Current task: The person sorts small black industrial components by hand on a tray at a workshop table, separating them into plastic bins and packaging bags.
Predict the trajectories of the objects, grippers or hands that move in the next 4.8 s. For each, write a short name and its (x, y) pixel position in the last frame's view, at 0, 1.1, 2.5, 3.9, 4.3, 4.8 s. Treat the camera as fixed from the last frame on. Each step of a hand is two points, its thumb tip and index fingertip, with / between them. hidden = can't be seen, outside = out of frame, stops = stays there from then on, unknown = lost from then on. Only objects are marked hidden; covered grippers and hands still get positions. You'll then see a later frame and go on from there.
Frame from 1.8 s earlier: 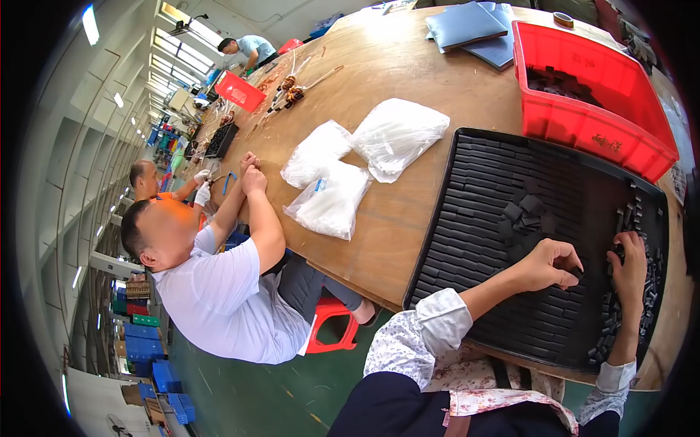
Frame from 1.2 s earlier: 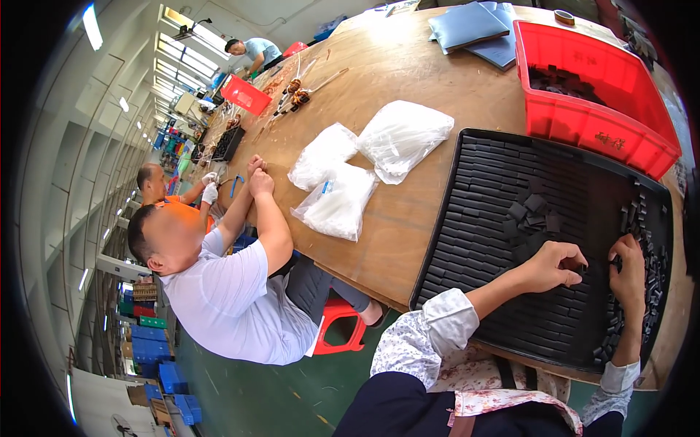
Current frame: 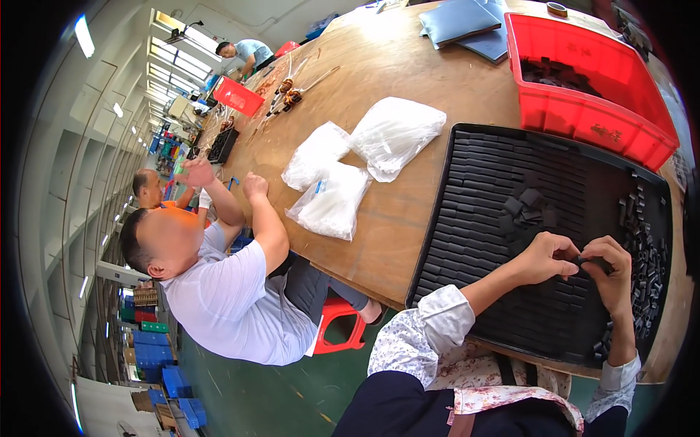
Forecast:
left hand: (574, 271)/(578, 260) (562, 256)/(567, 245) (574, 279)/(570, 266) (573, 272)/(576, 262) (580, 265)/(584, 266) (573, 257)/(567, 249)
right hand: (588, 267)/(588, 254) (594, 238)/(594, 230) (585, 269)/(583, 262) (587, 267)/(589, 259) (584, 278)/(588, 267) (582, 264)/(589, 256)

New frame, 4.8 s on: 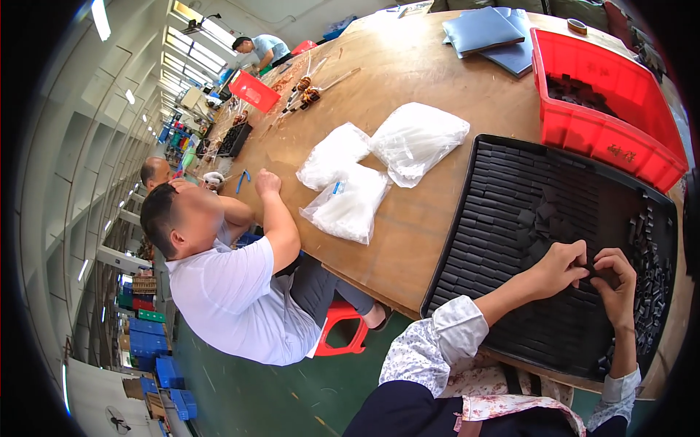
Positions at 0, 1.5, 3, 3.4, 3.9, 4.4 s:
flat black sleeve: hidden hidden hidden (543, 227) (554, 236) (563, 255)
left hand: (585, 273)/(580, 264) (568, 288)/(568, 273) (571, 271)/(572, 261) (545, 236)/(544, 221) (558, 242)/(549, 242) (566, 264)/(568, 248)
right hand: (593, 280)/(600, 272) (602, 254)/(598, 237) (589, 269)/(592, 264) (602, 241)/(603, 238) (617, 269)/(616, 254) (610, 271)/(609, 250)

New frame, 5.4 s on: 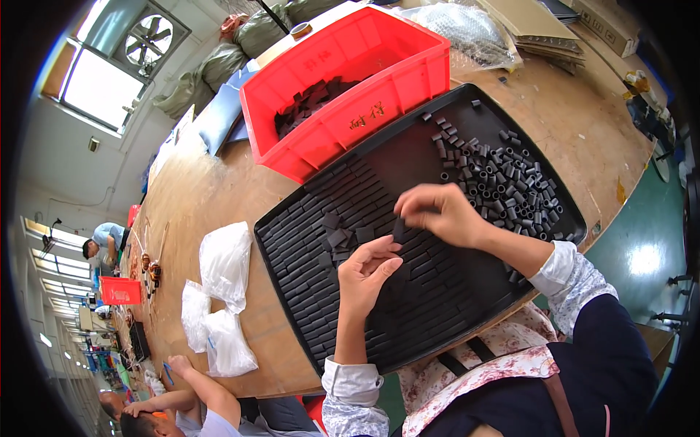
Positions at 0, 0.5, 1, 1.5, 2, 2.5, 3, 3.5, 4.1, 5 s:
flat black sleeve: hidden (385, 271) (375, 249) (392, 258) (396, 259) (399, 257) hidden hidden hidden hidden
left hand: (399, 259)/(393, 242) (407, 272)/(395, 266) (385, 254)/(374, 243) (401, 264)/(395, 256) (406, 264)/(399, 257) (404, 261)/(400, 250) (409, 256)/(396, 247) (401, 250)/(389, 246) (407, 248)/(398, 238) (408, 247)/(404, 239)
right hand: (411, 220)/(407, 217) (417, 189)/(411, 179) (450, 180)/(440, 173) (453, 183)/(445, 170) (400, 233)/(400, 234) (410, 255)/(406, 250) (413, 178)/(409, 170) (457, 164)/(449, 148) (433, 196)/(426, 184) (420, 245)/(412, 237)

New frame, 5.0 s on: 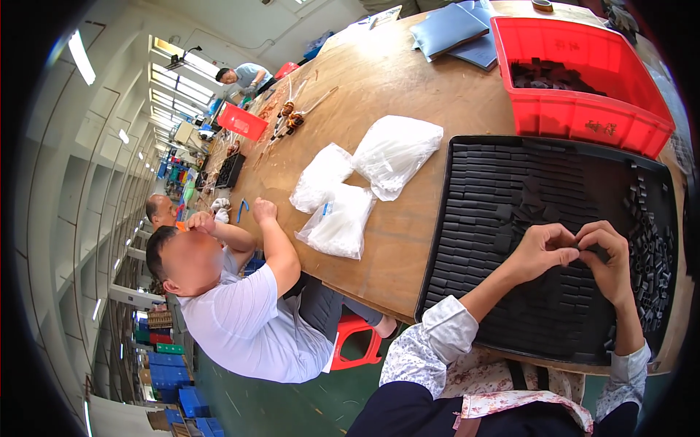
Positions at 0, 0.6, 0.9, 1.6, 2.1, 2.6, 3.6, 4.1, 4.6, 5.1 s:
flat black sleeve: (576, 248) (599, 211) (593, 193) hidden hidden hidden hidden hidden hidden hidden
flat black sleeve: hidden hidden hidden (534, 231) (552, 246) (558, 243) hidden hidden hidden hidden
left hand: (575, 254)/(573, 245) (548, 235)/(552, 221) (547, 236)/(554, 223) (544, 235)/(538, 234) (557, 257)/(554, 245) (558, 243)/(558, 238) (562, 254)/(559, 247) (560, 261)/(560, 252) (556, 253)/(556, 242) (563, 250)/(561, 238)
right hand: (582, 260)/(584, 248) (598, 216)/(601, 207) (594, 195)/(596, 187) (614, 212)/(615, 202) (571, 239)/(570, 235) (568, 247)/(570, 242) (617, 224)/(619, 219) (579, 245)/(578, 243) (585, 242)/(583, 236) (571, 258)/(569, 241)

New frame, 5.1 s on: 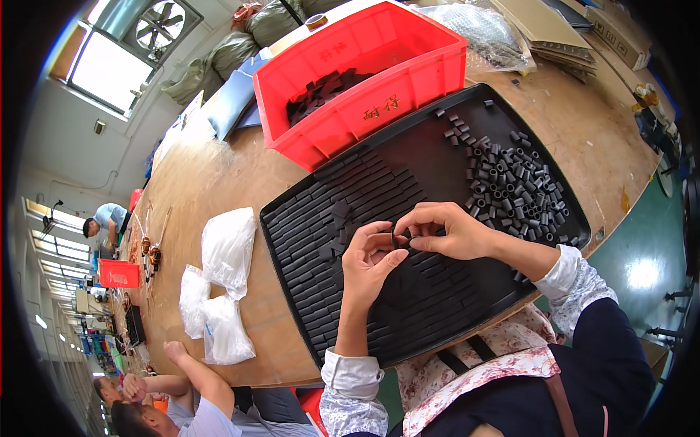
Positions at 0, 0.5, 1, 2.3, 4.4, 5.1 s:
flat black sleeve: (394, 239) (408, 256) (397, 188) hidden hidden hidden
flat black sleeve: hidden hidden hidden hidden (360, 236) (373, 242)
left hand: (402, 246)/(394, 236) (414, 261)/(407, 246) (342, 232)/(340, 226) (370, 239)/(365, 243) (369, 237)/(359, 224) (382, 247)/(375, 242)
right hand: (415, 246)/(401, 235) (412, 248)/(408, 239) (409, 189)/(408, 183) (416, 227)/(416, 220) (399, 151)/(397, 145) (412, 222)/(410, 211)

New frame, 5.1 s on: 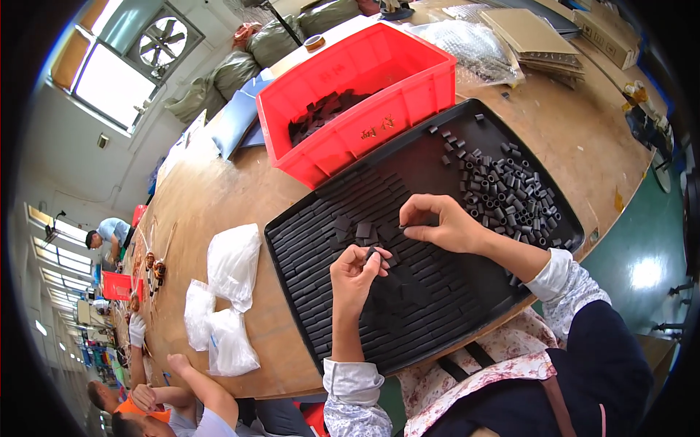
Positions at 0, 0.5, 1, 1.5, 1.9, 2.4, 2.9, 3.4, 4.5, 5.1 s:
flat black sleeve: (373, 255) (399, 258) (396, 247) (397, 163) hidden hidden hidden hidden hidden hidden
flat black sleeve: hidden hidden hidden hidden (349, 257) (367, 255) (393, 263) (383, 197) hidden hidden
small dark gray hollow cylinder: (402, 229) (398, 251) hidden hidden hidden hidden hidden hidden hidden hidden
small dark gray hollow cylinder: (445, 160) (445, 160) (445, 160) (445, 160) (445, 160) (436, 180) (394, 254) hidden hidden hidden
left hand: (381, 259)/(375, 254) (401, 264)/(400, 252) (395, 255)/(395, 246) (385, 251)/(378, 245) (358, 251)/(353, 246) (372, 255)/(366, 253) (399, 266)/(394, 258) (382, 252)/(370, 238) (390, 258)/(382, 256) (397, 265)/(390, 258)
right hand: (408, 234)/(407, 224) (405, 255)/(403, 247) (405, 241)/(403, 237) (394, 168)/(392, 161) (400, 243)/(392, 236) (435, 187)/(433, 179) (396, 251)/(394, 247) (389, 202)/(388, 198) (457, 160)/(450, 144) (427, 180)/(425, 173)

